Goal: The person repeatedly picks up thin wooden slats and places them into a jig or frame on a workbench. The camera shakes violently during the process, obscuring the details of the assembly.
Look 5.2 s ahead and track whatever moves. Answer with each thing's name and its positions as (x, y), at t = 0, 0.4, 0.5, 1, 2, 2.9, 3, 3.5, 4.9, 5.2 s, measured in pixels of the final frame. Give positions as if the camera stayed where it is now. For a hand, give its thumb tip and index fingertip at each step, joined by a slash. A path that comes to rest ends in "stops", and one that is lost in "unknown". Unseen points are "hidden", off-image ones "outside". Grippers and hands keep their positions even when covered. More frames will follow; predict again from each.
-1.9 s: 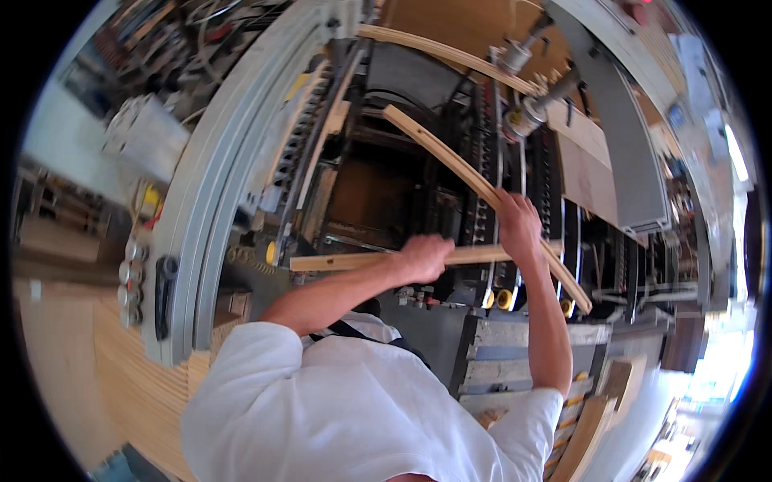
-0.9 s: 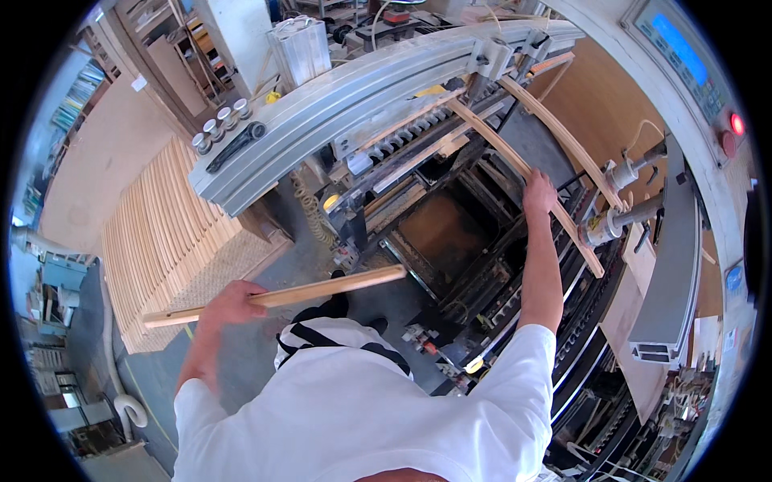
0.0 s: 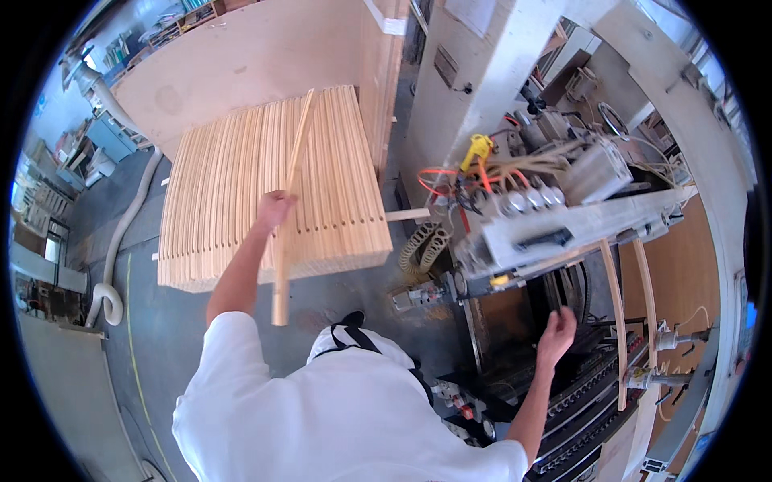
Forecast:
curved wooden slat: (287, 199) (323, 168) (323, 170) hidden hidden hidden hidden hidden hidden hidden
curved wooden slat: (620, 319) (620, 319) (620, 319) (620, 319) (620, 319) (569, 370) (557, 380) (530, 385) (284, 197) (311, 167)
curved wooden slat: hidden hidden hidden hidden outside (593, 399) (602, 371) (615, 323) (620, 328) (620, 328)
left hand: (292, 198)/(288, 201) (331, 155)/(324, 157) (329, 155)/(322, 156) (373, 276)/(378, 273) (553, 347)/(560, 342) (535, 395)/(543, 390) (516, 405)/(524, 401) (470, 382)/(479, 366) (286, 188)/(280, 194) (318, 154)/(309, 162)
right hand: (553, 314)/(562, 308) (486, 369)/(495, 366) (480, 373)/(489, 372) (443, 475)/(454, 477) outside (592, 400)/(601, 388) (599, 369)/(606, 356) (611, 316)/(615, 314) (555, 322)/(561, 315) (483, 363)/(490, 360)

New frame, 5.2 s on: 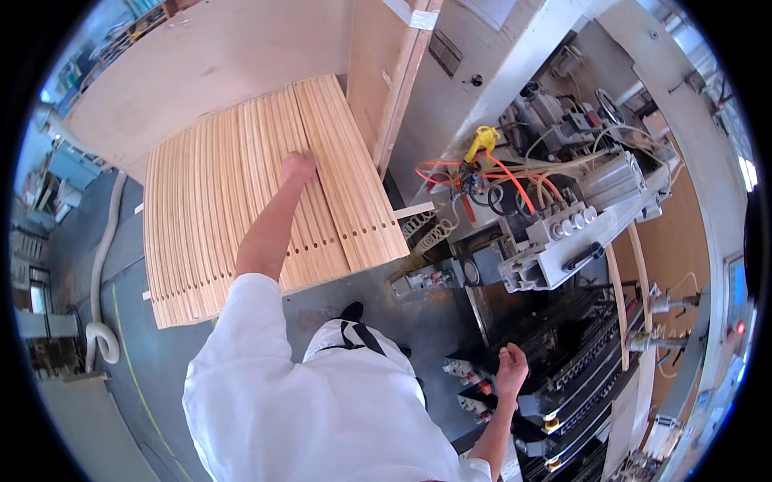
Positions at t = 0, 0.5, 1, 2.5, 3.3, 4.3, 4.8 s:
curved wooden slat: (620, 306) (620, 306) (620, 306) (568, 341) (505, 359) (297, 251) (294, 180)
curved wooden slat: hidden hidden outside (589, 383) (610, 293) (616, 294) (620, 308)
left hand: (311, 154)/(301, 162) (331, 196)/(331, 184) (438, 359)/(442, 356) (563, 362)/(569, 356) (490, 373)/(494, 363) (280, 277)/(281, 272) (299, 162)/(290, 170)
right hand: (504, 350)/(509, 345) (463, 406)/(472, 403) outside (595, 393)/(603, 384) (610, 292)/(614, 292) (606, 280)/(611, 277) (506, 327)/(512, 322)

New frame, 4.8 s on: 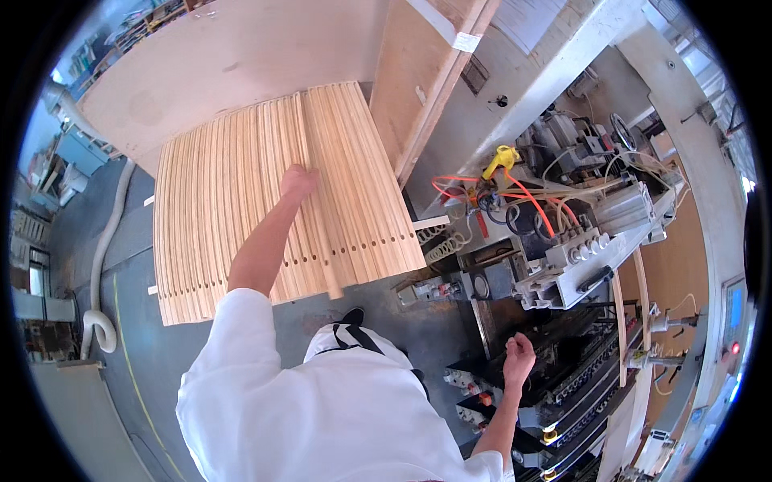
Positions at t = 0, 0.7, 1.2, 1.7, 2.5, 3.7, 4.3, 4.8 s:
curved wooden slat: (621, 325) (621, 325) (621, 325) (621, 325) (601, 333) (498, 369) (379, 352) (266, 230)
curved wooden slat: hidden hidden outside outside (572, 443) (615, 311) (617, 310) (620, 321)
left hand: (314, 168)/(304, 175) (348, 265)/(356, 232) (345, 239)/(359, 210) (503, 358)/(511, 340) (586, 341)/(593, 337) (468, 372)/(477, 361) (354, 359)/(347, 349) (269, 218)/(265, 217)
right hand: (512, 339)/(518, 334) (472, 429)/(479, 426) outside outside (572, 454)/(581, 447) (609, 301)/(612, 301) (614, 297)/(620, 296) (549, 306)/(553, 300)

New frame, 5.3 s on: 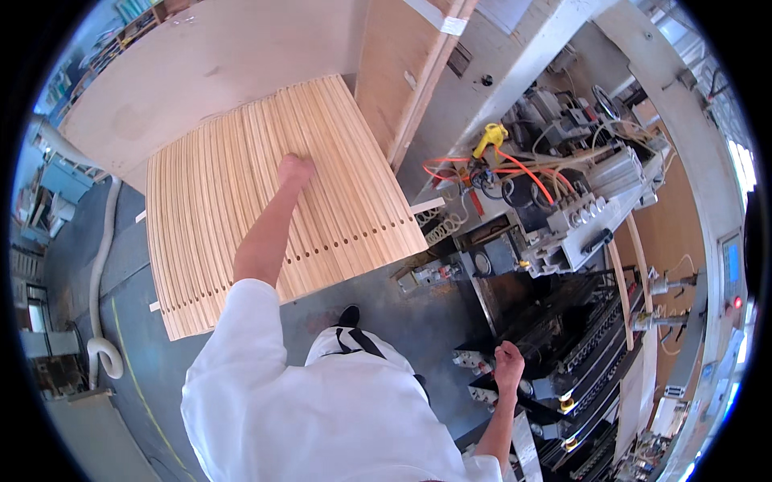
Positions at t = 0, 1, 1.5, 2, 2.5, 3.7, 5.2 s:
curved wooden slat: (624, 293) (624, 293) (624, 293) (622, 278) (587, 322) (453, 335) (291, 183)
curved wooden slat: hidden hidden outside outside (591, 389) (614, 274) (623, 290)
left hand: (309, 158)/(300, 163) (377, 248)/(386, 225) (519, 339)/(533, 328) (605, 281)/(619, 267) (573, 336)/(579, 328) (431, 343)/(425, 329) (297, 165)/(289, 167)
right hand: (498, 348)/(502, 342) outside outside outside (593, 399)/(603, 390) (611, 274)/(615, 271) (503, 346)/(508, 342)

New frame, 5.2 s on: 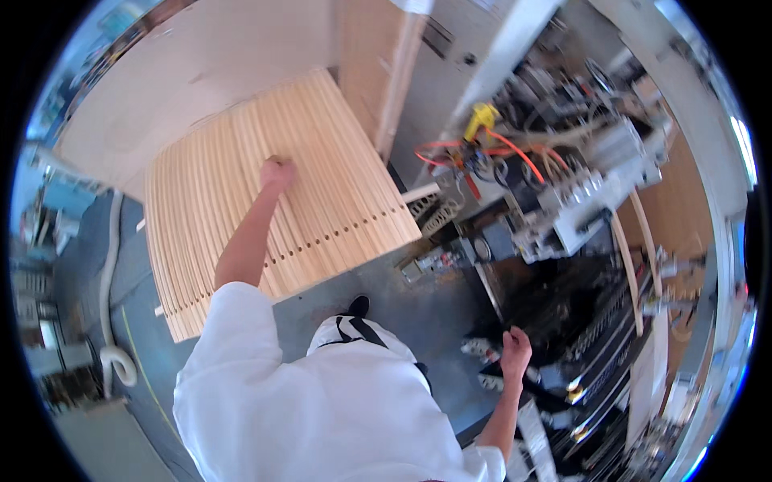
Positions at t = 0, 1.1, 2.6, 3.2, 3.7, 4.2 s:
curved wooden slat: (630, 272) (630, 272) (565, 333) (539, 328) (451, 324) (347, 303)
curved wooden slat: hidden outside (629, 313) (629, 267) stops
left hand: (288, 160)/(281, 163) (489, 361)/(493, 354) (553, 356)/(559, 349) (500, 332)/(506, 315) (421, 330)/(419, 313) (322, 319)/(315, 306)
right hand: (507, 334)/(512, 329) outside (619, 312)/(624, 299) (618, 257)/(622, 255) (617, 251)/(620, 249) (617, 246)/(625, 243)

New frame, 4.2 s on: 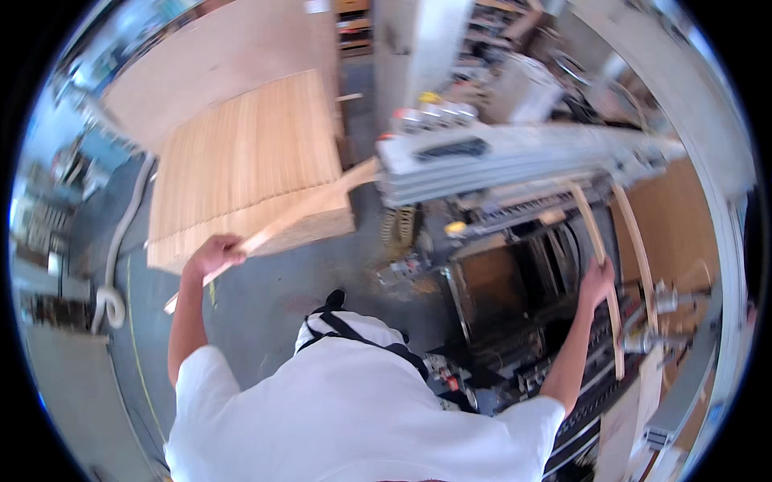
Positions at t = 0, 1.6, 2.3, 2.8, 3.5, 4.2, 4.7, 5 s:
curved wooden slat: (606, 275) (602, 289) (602, 289) (602, 289) (531, 331) (438, 326) (352, 297) (306, 292)
curved wooden slat: hidden hidden outside outside (584, 356) (607, 287) (607, 281) (606, 279)
left hand: (243, 261)/(243, 251) (334, 305)/(343, 299) (406, 318)/(408, 312) (581, 289)/(597, 278) (504, 359)/(515, 351) (397, 330)/(408, 311) (337, 304)/(338, 289) (300, 298)/(299, 284)
right hand: (593, 258)/(605, 257) outside outside outside (578, 367)/(588, 357) (603, 286)/(607, 285) (603, 279)/(606, 279) (605, 277)/(611, 276)

